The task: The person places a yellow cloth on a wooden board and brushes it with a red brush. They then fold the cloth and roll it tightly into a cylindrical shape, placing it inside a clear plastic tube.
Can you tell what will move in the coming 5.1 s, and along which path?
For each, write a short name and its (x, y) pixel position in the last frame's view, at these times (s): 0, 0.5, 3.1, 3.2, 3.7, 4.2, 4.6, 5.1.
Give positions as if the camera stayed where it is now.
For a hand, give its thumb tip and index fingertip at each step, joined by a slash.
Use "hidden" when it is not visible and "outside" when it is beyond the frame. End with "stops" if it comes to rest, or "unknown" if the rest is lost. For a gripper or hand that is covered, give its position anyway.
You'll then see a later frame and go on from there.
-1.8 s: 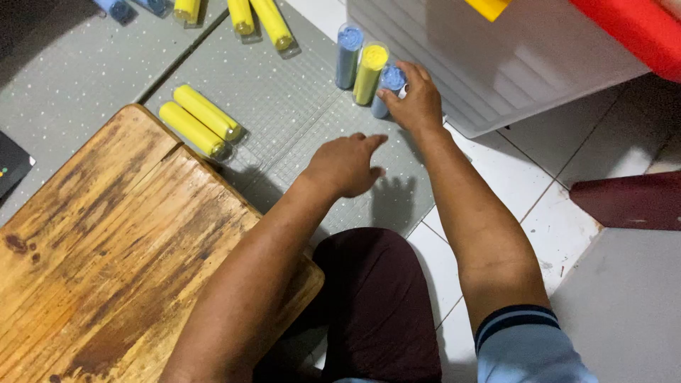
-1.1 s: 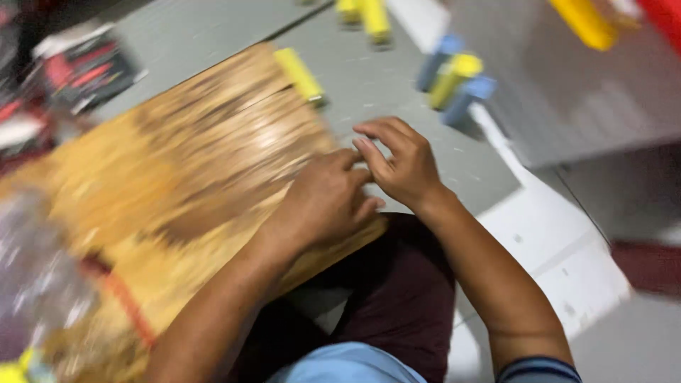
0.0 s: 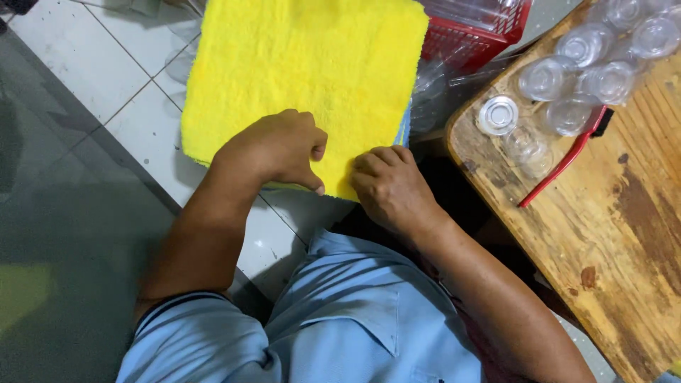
yellow cloth: (303, 85) (301, 85) outside outside (677, 196) outside outside outside
left hand: (325, 193)/(312, 164) (318, 169)/(314, 160) unknown
right hand: (347, 183)/(356, 182) (347, 191)/(357, 185) outside outside (663, 327)/(661, 303) (645, 355)/(661, 325) (569, 166)/(567, 163) (619, 325)/(641, 314)

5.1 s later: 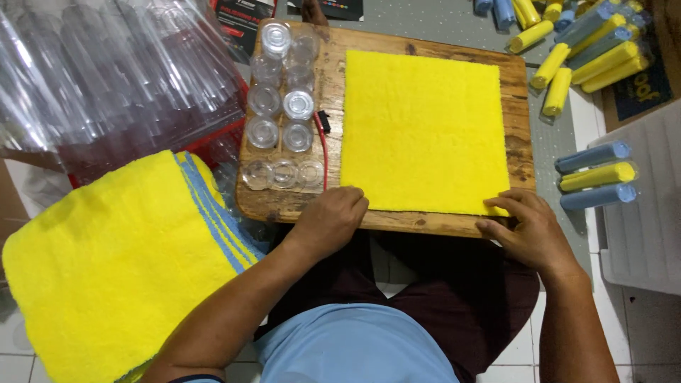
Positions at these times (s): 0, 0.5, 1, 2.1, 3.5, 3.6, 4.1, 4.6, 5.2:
yellow cloth: (425, 133) (462, 138) (468, 162) (438, 143) stops
red brush with black bristles: (323, 149) (323, 149) (323, 149) (323, 149) (343, 148) (342, 148) (396, 143) (393, 213) (417, 224)
left hand: (355, 208)/(356, 211) (393, 160)/(398, 150) (432, 41)/(418, 44) (385, 65)/(373, 53) (336, 190)/(324, 182) (338, 191)/(324, 182) (360, 200)/(363, 181) (366, 206)/(376, 186) (365, 216)/(358, 212)
right hand: (479, 224)/(484, 204) (578, 178)/(574, 175) (600, 55)/(598, 61) (328, 188)/(318, 173) (332, 144)/(333, 142) (333, 145)/(336, 141) (388, 153)/(386, 134) (385, 240)/(377, 211) (417, 250)/(400, 223)

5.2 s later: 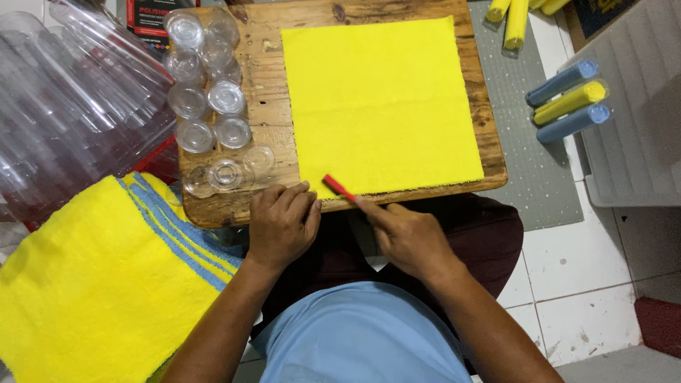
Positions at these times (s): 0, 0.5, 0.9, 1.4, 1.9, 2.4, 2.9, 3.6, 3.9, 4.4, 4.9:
red brush with black bristles: (355, 201) (528, 189) (343, 189) (489, 179) (351, 171) (469, 161) (386, 159) (430, 154) (449, 156) (360, 150) (455, 143)
left hand: (320, 200)/(314, 198) (322, 198)/(312, 202) (317, 184)/(313, 178) (318, 188)/(311, 181) (318, 182)/(313, 163) (318, 183)/(312, 163) (320, 185)/(319, 155) (322, 183)/(320, 155) (321, 184)/(320, 155) (319, 172)/(318, 148) (315, 170)/(314, 148)
right hand: (379, 223)/(357, 199) (522, 215)/(522, 192) (366, 209)/(344, 189) (500, 201)/(487, 175) (372, 194)/(354, 173) (481, 183)/(467, 161) (408, 184)/(390, 159) (450, 178)/(436, 160) (464, 180)/(448, 163) (382, 174)/(362, 150) (467, 163)/(449, 140)

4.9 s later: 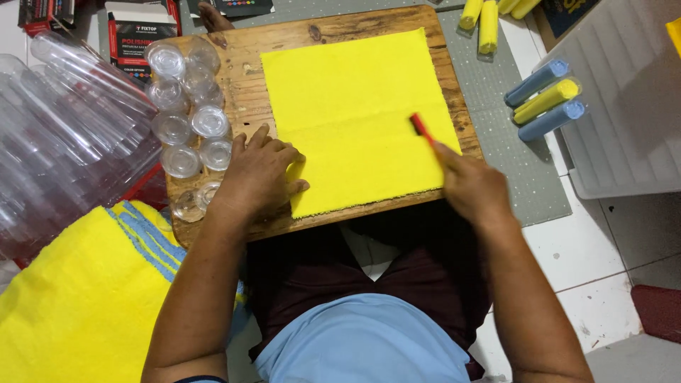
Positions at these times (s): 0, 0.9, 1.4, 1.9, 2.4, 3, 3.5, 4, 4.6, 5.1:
red brush with black bristles: (436, 147) (408, 133) (419, 115) (348, 130) (459, 108) (328, 122) (449, 99) (312, 113) (449, 82) (316, 106)
left hand: (302, 183)/(300, 161) (298, 170)/(293, 147) (297, 160)/(295, 143) (288, 155)/(288, 142) (292, 154)/(290, 139) (287, 141)/(283, 128) (287, 139)/(284, 126) (288, 131)/(289, 119) (291, 128)/(289, 118) (289, 119)/(287, 106)
right hand: (450, 165)/(430, 145) (421, 153)/(403, 132) (431, 147)/(421, 119) (363, 144)/(346, 126) (464, 129)/(454, 106) (347, 139)/(327, 120) (456, 119)/(445, 97) (327, 130)/(310, 114) (451, 108)/(442, 86) (333, 124)/(315, 107)

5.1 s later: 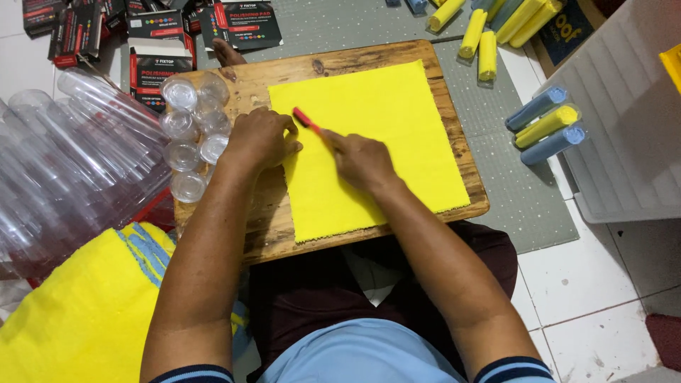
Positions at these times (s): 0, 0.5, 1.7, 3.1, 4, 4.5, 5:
red brush with black bristles: (321, 133) (441, 120) (397, 100) (337, 110) (315, 102) (434, 81) (354, 100)
left hand: (295, 145)/(294, 133) (296, 146)/(295, 134) (296, 138)/(296, 121) (305, 126)/(300, 109) (307, 126)/(295, 99) (306, 127)/(295, 101) (291, 116)/(289, 108)
right hand: (337, 150)/(320, 134) (447, 132)/(437, 115) (411, 126)/(397, 103) (350, 126)/(333, 110) (332, 120)/(316, 103) (442, 97)/(432, 81) (373, 131)/(358, 117)

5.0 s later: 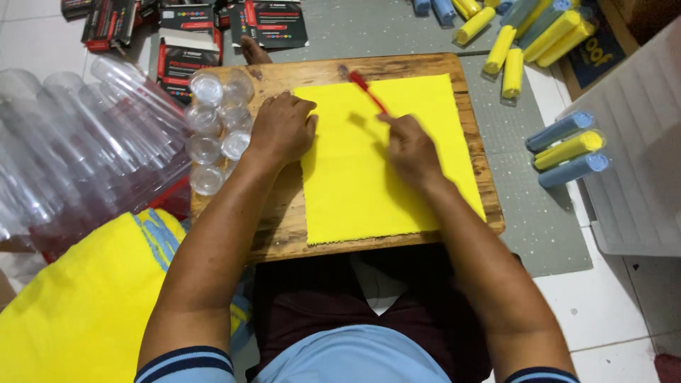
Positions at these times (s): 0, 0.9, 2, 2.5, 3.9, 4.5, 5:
yellow cloth: (385, 159) (385, 159) (386, 162) (386, 166) (396, 150) (398, 140) (390, 139)
red brush with black bristles: (380, 105) (259, 145) (277, 176) stops
left hand: (313, 116)/(312, 107) (300, 171)/(295, 161) (322, 247)/(320, 241) (325, 256)/(319, 248) (319, 56)/(314, 59) (335, 104)/(329, 85) (321, 214)/(319, 212)
right hand: (394, 137)/(380, 123) (309, 225)/(309, 206) (465, 225)/(465, 222) (464, 237)/(464, 230) (489, 52)/(482, 51) (455, 71)/(454, 59) (470, 212)/(469, 202)

